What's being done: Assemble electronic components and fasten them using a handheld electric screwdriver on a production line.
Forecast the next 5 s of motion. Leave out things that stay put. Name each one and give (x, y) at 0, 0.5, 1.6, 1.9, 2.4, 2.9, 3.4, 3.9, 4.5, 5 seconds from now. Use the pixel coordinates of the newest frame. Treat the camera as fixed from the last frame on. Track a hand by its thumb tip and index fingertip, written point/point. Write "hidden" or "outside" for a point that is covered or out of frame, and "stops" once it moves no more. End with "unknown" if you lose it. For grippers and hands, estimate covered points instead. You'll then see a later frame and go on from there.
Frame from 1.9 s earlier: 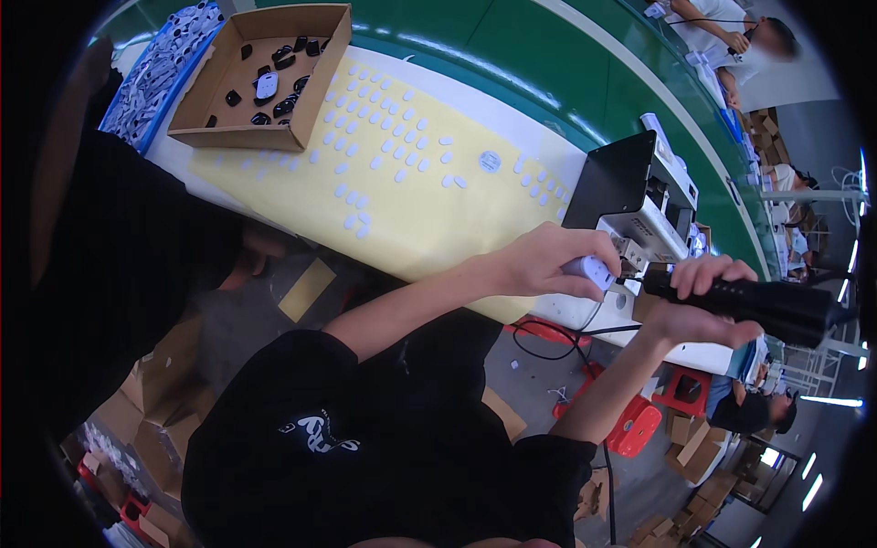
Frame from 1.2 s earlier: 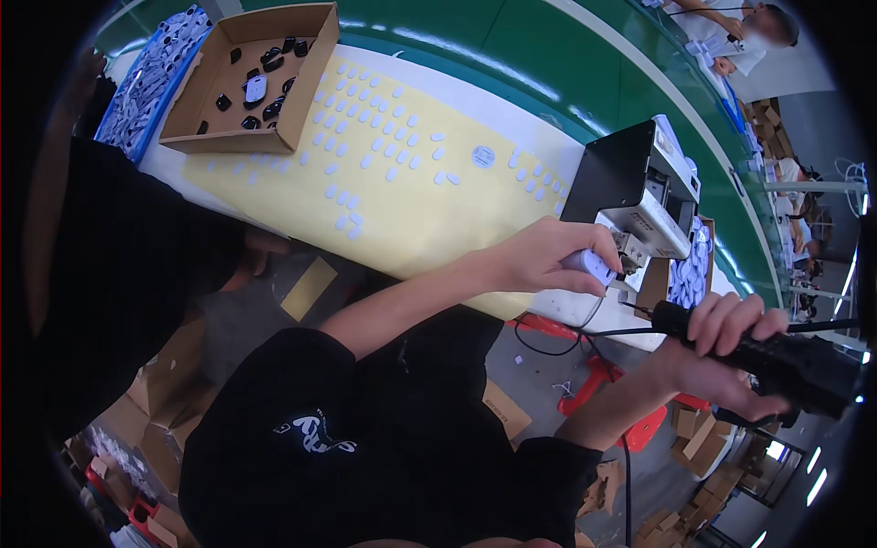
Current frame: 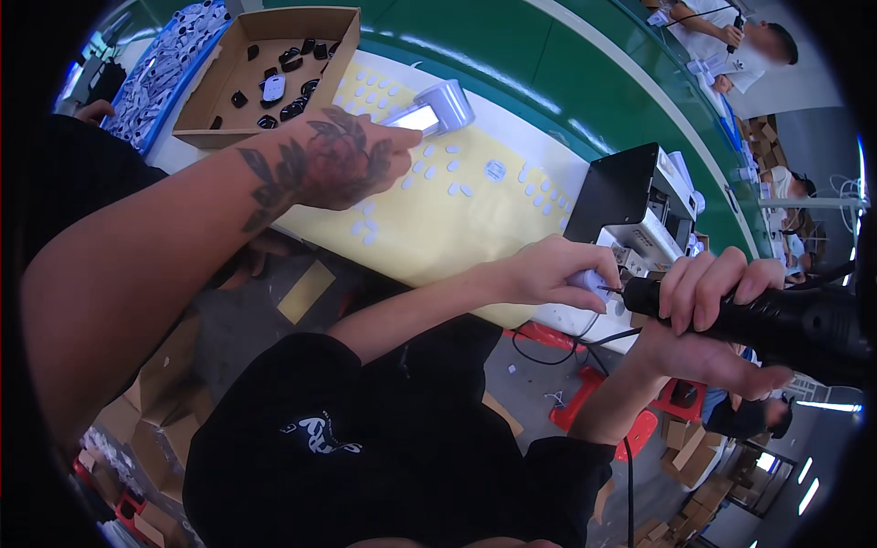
black electric screwdriver: (754, 318) (762, 380) (706, 255) (731, 295) (712, 360) (682, 378) (695, 348) (726, 303) (761, 361) (762, 311)
lavender handheld fan: (588, 284) (598, 255) (581, 82) stops
lavender handheld fan: (430, 114) (430, 114) (442, 121) (446, 128) (548, 304) (534, 336) (576, 286) (586, 278) stops
small lavender end cap: hidden hidden hidden hidden (632, 301) (587, 322) (595, 273) stops
left hand: (597, 316)/(609, 286) (612, 264)/(617, 237) (413, 163)/(396, 116) (405, 150)/(393, 105) (574, 299)/(594, 261) (569, 362)/(592, 325) (596, 323)/(611, 281) (599, 303)/(605, 276) stops
right hand: (789, 411)/(747, 288) (768, 445)/(765, 358) (683, 275)/(691, 284) (700, 288)/(702, 294) (638, 307)/(663, 322) (594, 322)/(622, 336) (651, 339)/(655, 320) (748, 328)/(716, 277) (782, 430)/(768, 337) (800, 406)/(765, 275)

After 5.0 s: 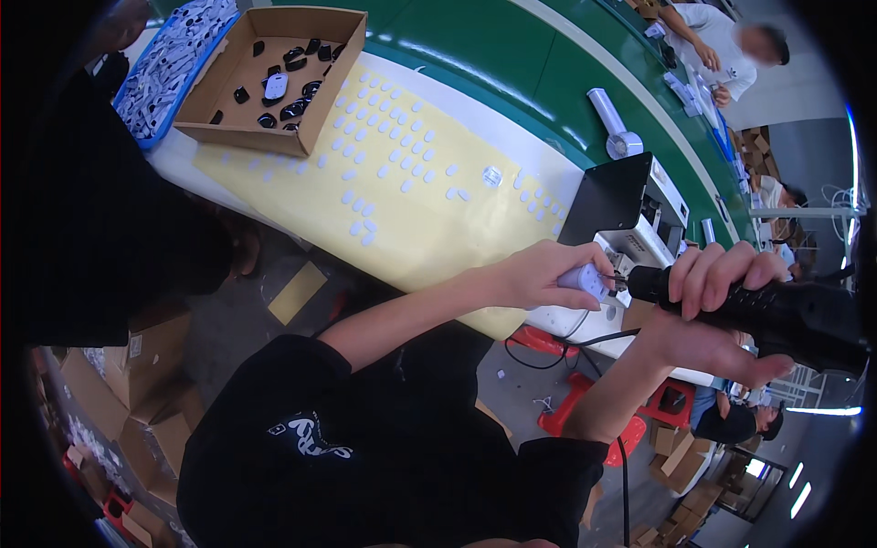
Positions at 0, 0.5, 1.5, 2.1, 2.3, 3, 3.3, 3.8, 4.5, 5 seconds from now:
black electric screwdriver: (751, 310) (741, 300) (710, 323) (748, 341) (747, 340) (742, 320) (741, 312) (755, 382) (723, 329) (693, 297)
lavender handheld fan: (580, 281) (580, 287) (581, 283) (581, 286) (580, 285) (578, 285) (578, 284) (580, 222) (549, 77) (549, 77)
small lavender end cap: (592, 281) (592, 289) (594, 286) (593, 287) (592, 287) (590, 287) (590, 285) (614, 193) hidden hidden
right hand: (790, 398)/(753, 276) (794, 376)/(745, 271) (735, 358)/(700, 306) (776, 436)/(762, 315) (774, 433)/(755, 311) (781, 414)/(749, 294) (786, 400)/(741, 285) (765, 437)/(755, 360) (702, 316)/(698, 324) (675, 311)/(682, 315)

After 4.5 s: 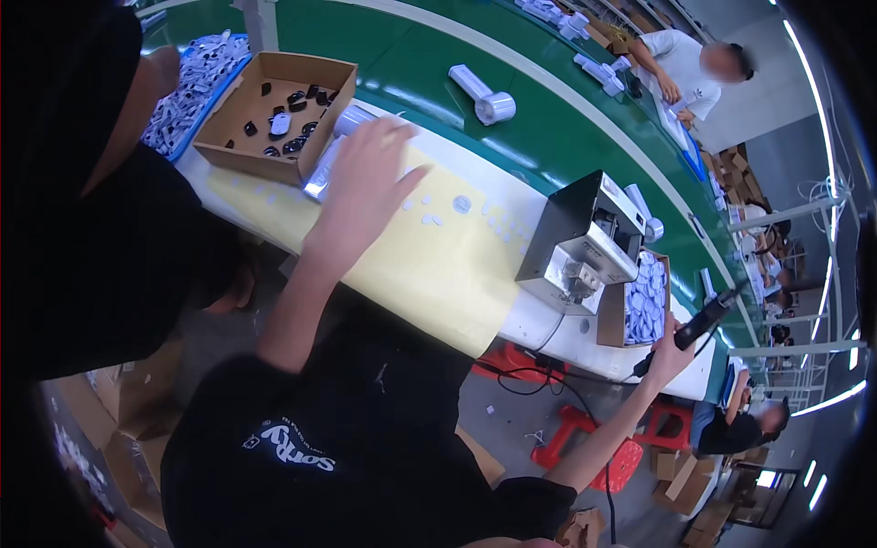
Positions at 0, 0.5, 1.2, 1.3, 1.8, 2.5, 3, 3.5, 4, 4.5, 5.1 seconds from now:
black electric screwdriver: (699, 325) (666, 302) (643, 287) (632, 267) (579, 242) (680, 278) (669, 285) (709, 296) (676, 245) (668, 248) (675, 290)
lavender handheld fan: (336, 148) (347, 145) (496, 256) (501, 270) (510, 283) (526, 274) (528, 263) (526, 272) stops
small lavender end cap: hidden hidden (569, 283) (559, 276) (529, 287) (541, 279) (544, 270) (544, 278) stops
left hand: (423, 170)/(413, 127) (336, 194)/(323, 150) (517, 287)/(522, 238) (528, 293)/(533, 241) (532, 321)/(553, 248) (544, 310)/(549, 280) (550, 300)/(554, 272) (548, 306)/(555, 279) (549, 309)/(556, 280) (546, 315)/(554, 282) (544, 307)/(554, 280)
right hand: (675, 316)/(673, 325) (649, 318)/(658, 321) (584, 277)/(602, 282) (569, 264)/(588, 268) (537, 277)/(553, 286) (708, 290)/(668, 260) (688, 295)/(653, 266) (764, 366)/(713, 269) (741, 301)/(666, 221) (735, 315)/(656, 220) (695, 307)/(657, 269)

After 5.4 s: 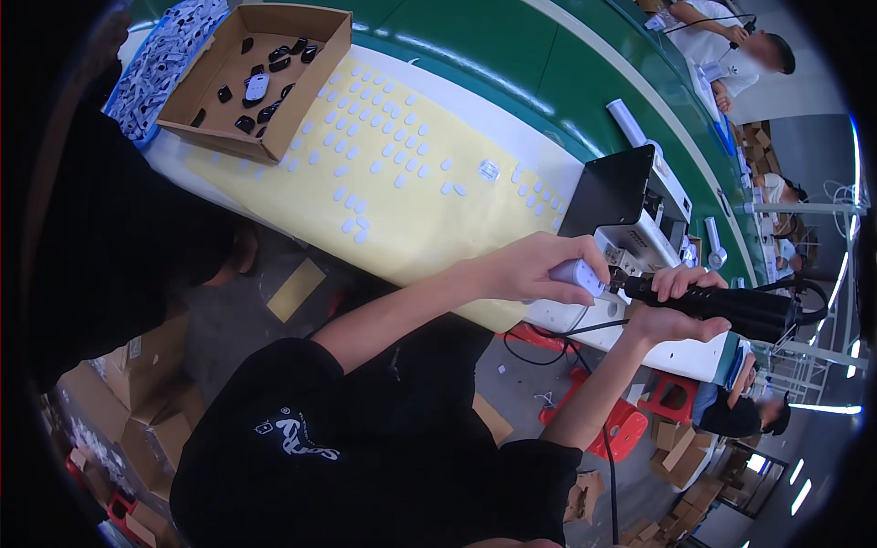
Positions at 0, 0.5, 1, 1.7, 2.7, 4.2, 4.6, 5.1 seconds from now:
black electric screwdriver: (715, 304) (721, 303) (727, 335) (757, 312) (763, 330) (729, 300) (664, 345) (537, 349)
lavender handheld fan: (575, 275) (576, 276) (576, 277) (575, 276) (570, 277) (568, 65) stops
lavender handheld fan: hidden hidden hidden (372, 73) (372, 73) (429, 166) (568, 266) (572, 290)
small lavender end cap: hidden hidden hidden hidden hidden hidden (652, 275) (585, 279)
right hand: (734, 329)/(699, 282) (739, 332)/(706, 279) (751, 372)/(717, 309) (798, 414)/(759, 282) (775, 412)/(748, 298) (696, 287)/(711, 286) (656, 283)/(666, 285) (579, 311)/(594, 321)

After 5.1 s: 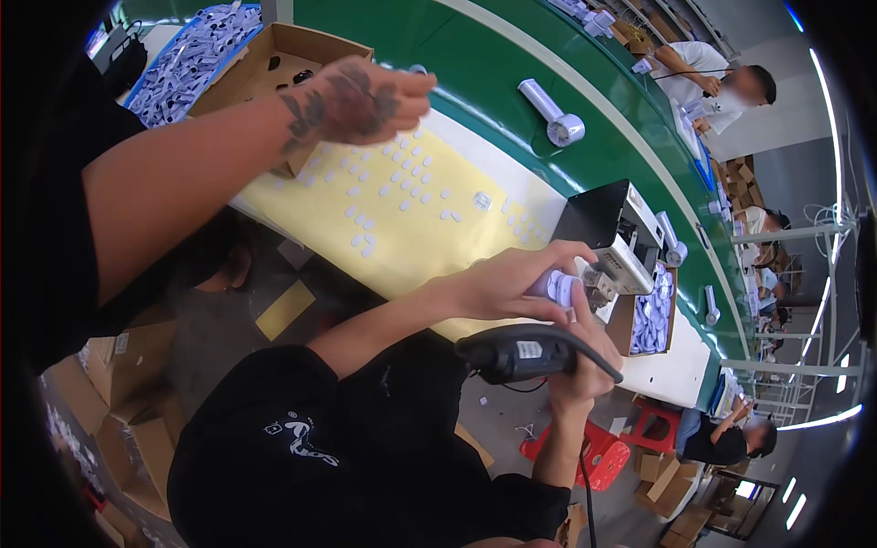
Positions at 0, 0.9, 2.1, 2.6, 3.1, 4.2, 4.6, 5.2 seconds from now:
black electric screwdriver: (521, 353) (693, 320) (721, 295) (705, 290) (703, 319) (719, 311) (714, 306) (709, 308)
lavender handheld fan: (551, 289) (552, 296) (559, 292) (560, 300) (561, 306) stops
left hand: (565, 320)/(590, 259) (566, 326)/(573, 296) (573, 318)/(578, 288) (570, 329)/(578, 291) (569, 332)/(582, 298) stops
right hand: (558, 319)/(572, 327) (719, 335)/(690, 300) (768, 350)/(710, 263) (760, 353)/(699, 262) (724, 355)/(691, 296) (769, 392)/(726, 286) (769, 384)/(719, 279) (768, 387)/(716, 284)

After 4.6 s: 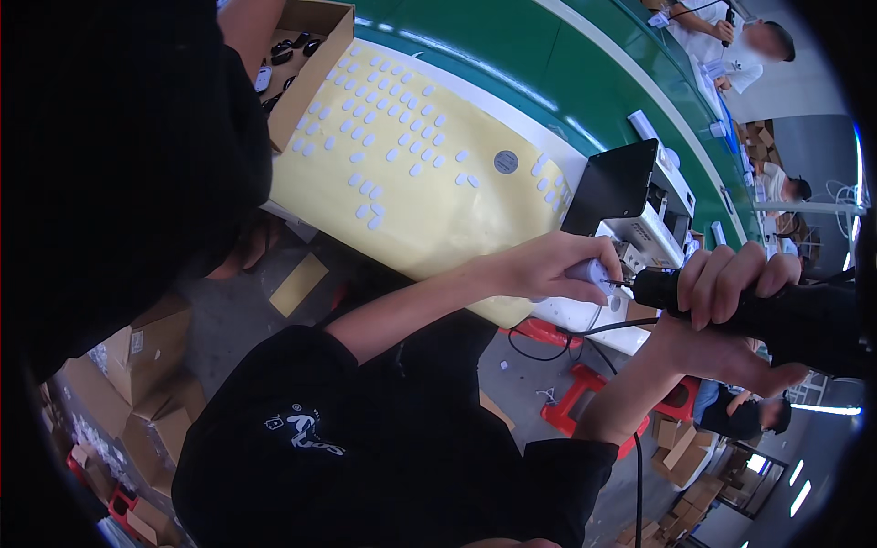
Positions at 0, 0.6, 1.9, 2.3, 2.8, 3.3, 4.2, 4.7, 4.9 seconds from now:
black electric screwdriver: (758, 310) (752, 312) (695, 350) (674, 331) (681, 335) (685, 342) (670, 353) (679, 335) (675, 335)
lavender handheld fan: (588, 274) (587, 277) (567, 207) (536, 61) (580, 71) (601, 100) stops
small lavender end cap: (600, 277) (599, 278) (604, 207) hidden hidden hidden hidden hidden hidden
left hand: (600, 307)/(608, 277) (600, 309)/(609, 277) (608, 244)/(620, 205) (598, 103)/(609, 88) (578, 106)/(597, 82) (575, 107)/(590, 81) (573, 104)/(578, 97) (573, 97)/(576, 93) (580, 103)/(579, 98)
right hand: (800, 408)/(766, 279) (798, 413)/(762, 284) (692, 379)/(679, 327) (666, 347)/(655, 307) (674, 347)/(659, 310) (678, 356)/(663, 321) (663, 379)/(661, 338) (677, 342)/(672, 326) (671, 348)/(670, 317)

